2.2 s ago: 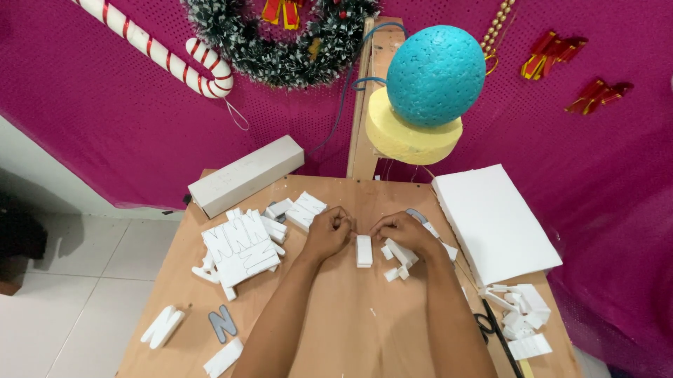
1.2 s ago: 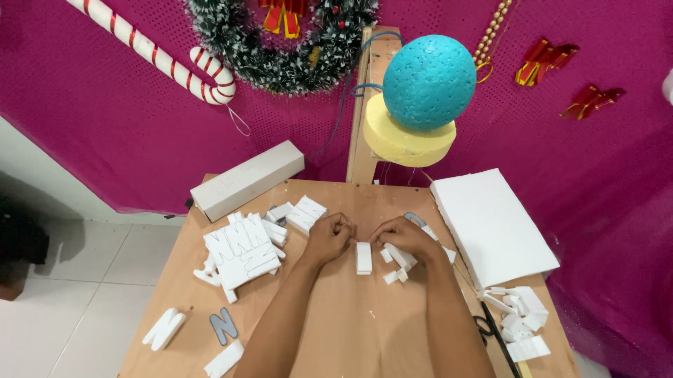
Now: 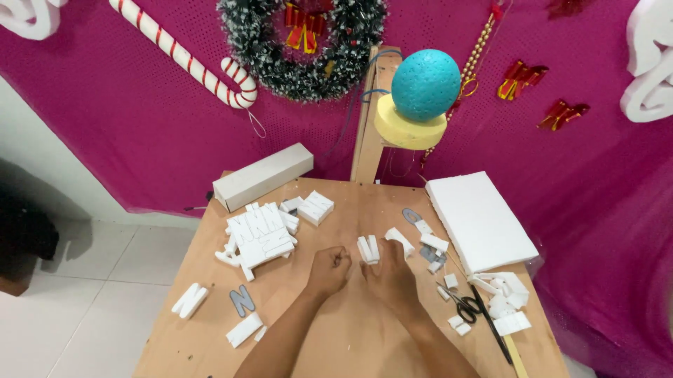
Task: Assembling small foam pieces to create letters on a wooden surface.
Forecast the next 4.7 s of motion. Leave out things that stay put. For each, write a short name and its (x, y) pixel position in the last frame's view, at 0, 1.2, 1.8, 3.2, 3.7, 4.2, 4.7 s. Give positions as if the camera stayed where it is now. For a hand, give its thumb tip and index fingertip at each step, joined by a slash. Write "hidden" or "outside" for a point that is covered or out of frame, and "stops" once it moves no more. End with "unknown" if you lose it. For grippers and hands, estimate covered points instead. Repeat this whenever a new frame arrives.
white foam letter N: (368, 249) (366, 268) (356, 264) (315, 278) (240, 321) stops
chunky white foam piece: (400, 242) (400, 242) (400, 242) (400, 242) (410, 257) (434, 246) (399, 264)
thin white foam offcut: hidden hidden (383, 261) (412, 266) (428, 259) (443, 253) (408, 275)
left hand: (346, 257)/(345, 266) (366, 274)/(370, 259) (355, 270)/(367, 252) (315, 294)/(306, 266) (247, 338)/(223, 320) (234, 332)/(212, 318) (379, 298)/(373, 266)
right hand: (364, 266)/(380, 243) (378, 274)/(370, 267) (387, 268)/(384, 263) (405, 263)/(403, 260) (404, 261)/(417, 246) (438, 248)/(421, 246) (404, 260)/(385, 270)

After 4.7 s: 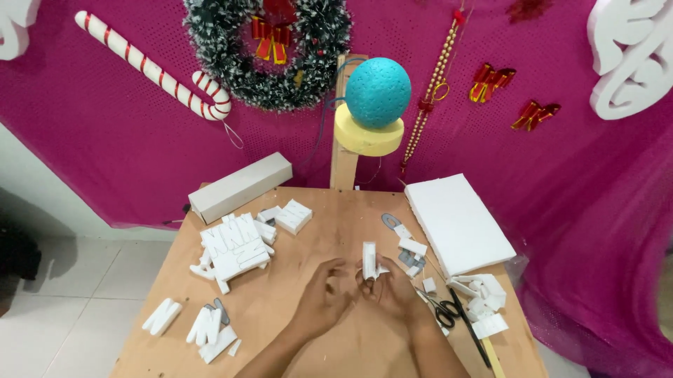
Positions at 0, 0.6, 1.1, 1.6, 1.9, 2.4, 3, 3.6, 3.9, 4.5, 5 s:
chunky white foam piece: (369, 259) (351, 258) (355, 264) (358, 267) (338, 257) (314, 248) (314, 248) (318, 242) (325, 234) (331, 231) (330, 230)
thin white foam offcut: (381, 270) (366, 266) (373, 264) (383, 260) (406, 249) hidden hidden hidden hidden hidden hidden
tiny rectangular foam scrap: (367, 267) (367, 267) (367, 267) (367, 267) (367, 267) (362, 266) (364, 265) (377, 258) (378, 255) (382, 248) (386, 239)
left hand: (349, 294)/(343, 262) (357, 265)/(351, 252) (360, 273)/(353, 258) (359, 276)/(357, 255) (345, 265)/(336, 250) (320, 253)/(312, 242) (320, 254)/(307, 240) (319, 245)/(310, 230) (325, 237)/(321, 221) (326, 240)/(327, 219) (332, 245)/(331, 219)
right hand: (376, 255)/(358, 266) (372, 254)/(357, 255) (367, 260)/(363, 261) (377, 256)/(375, 260) (400, 250)/(404, 239) (341, 304)/(346, 276) (359, 271)/(366, 245) (372, 268)/(366, 251) (379, 268)/(375, 250) (363, 267)/(360, 263) (366, 257)/(366, 243)

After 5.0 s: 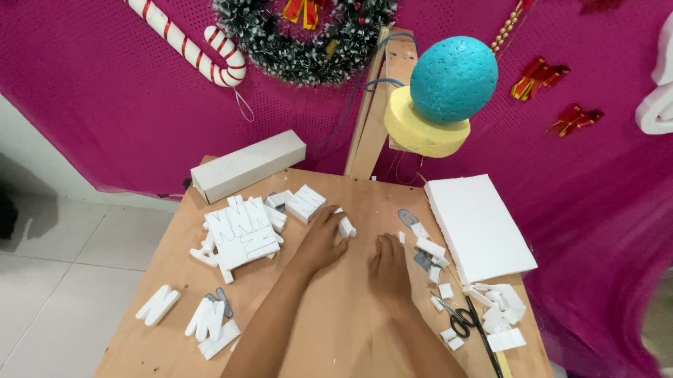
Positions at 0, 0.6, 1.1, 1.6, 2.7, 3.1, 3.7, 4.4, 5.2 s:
right hand: (378, 254)/(378, 238) (380, 246)/(369, 224) (373, 253)/(363, 230) (372, 253)/(364, 231) (373, 262)/(371, 260) stops

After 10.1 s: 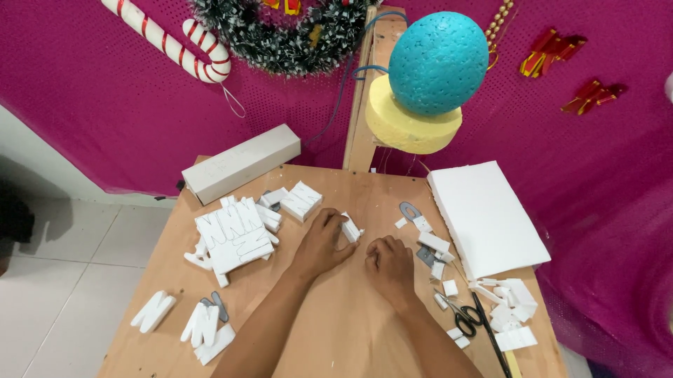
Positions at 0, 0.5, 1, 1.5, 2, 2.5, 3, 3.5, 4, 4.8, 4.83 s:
right hand: (373, 258)/(371, 255) (374, 258)/(371, 256) (374, 257)/(372, 256) (375, 258)/(372, 255) (375, 257)/(372, 255) (374, 258)/(371, 255) (374, 257)/(371, 255) (374, 257)/(372, 255) (374, 258)/(372, 255) (388, 251)/(395, 241) (388, 251)/(395, 241)

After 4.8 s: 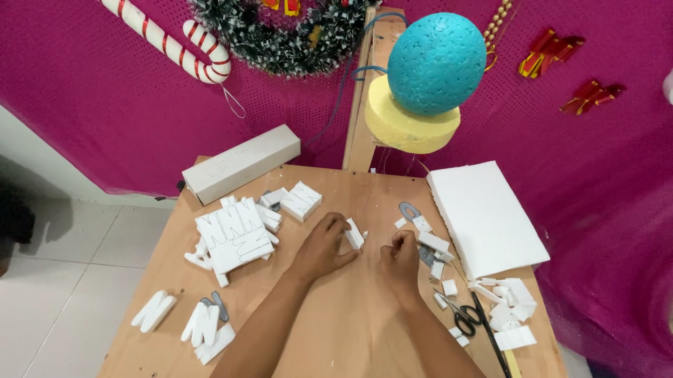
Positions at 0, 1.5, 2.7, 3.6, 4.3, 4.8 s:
right hand: (388, 251)/(395, 241) (383, 252)/(388, 241) (357, 255)/(365, 247) stops

